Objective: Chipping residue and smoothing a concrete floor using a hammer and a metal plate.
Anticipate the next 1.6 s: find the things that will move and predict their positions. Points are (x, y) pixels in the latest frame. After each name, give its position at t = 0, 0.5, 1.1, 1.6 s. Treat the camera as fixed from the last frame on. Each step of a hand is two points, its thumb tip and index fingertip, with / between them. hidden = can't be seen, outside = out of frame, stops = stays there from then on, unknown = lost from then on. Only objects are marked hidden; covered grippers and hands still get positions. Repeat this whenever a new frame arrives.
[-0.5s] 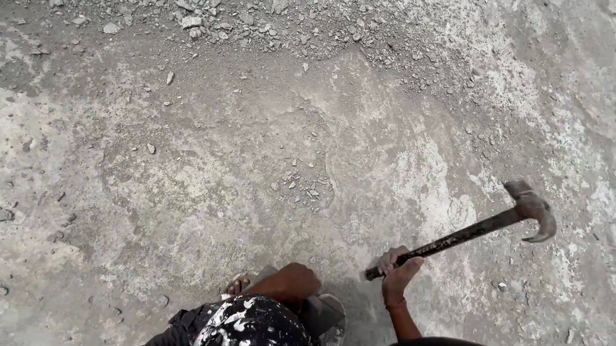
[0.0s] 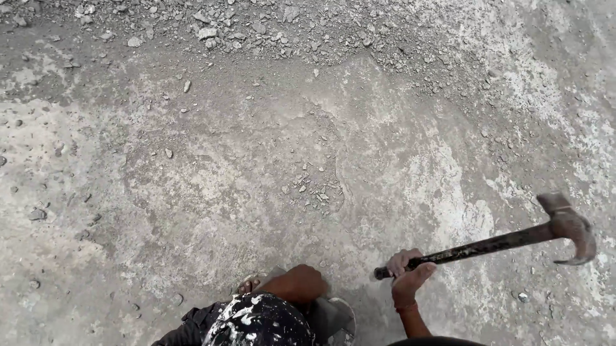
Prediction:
claw hammer with black handle: (496, 244) (541, 249) (401, 229) (461, 215)
left hand: (311, 305)/(310, 299) (310, 306)/(309, 297) (307, 319)/(311, 301) (308, 314)/(312, 296)
right hand: (425, 264)/(401, 274) (434, 273)/(429, 267) (393, 263)/(383, 280) (414, 250)/(398, 263)

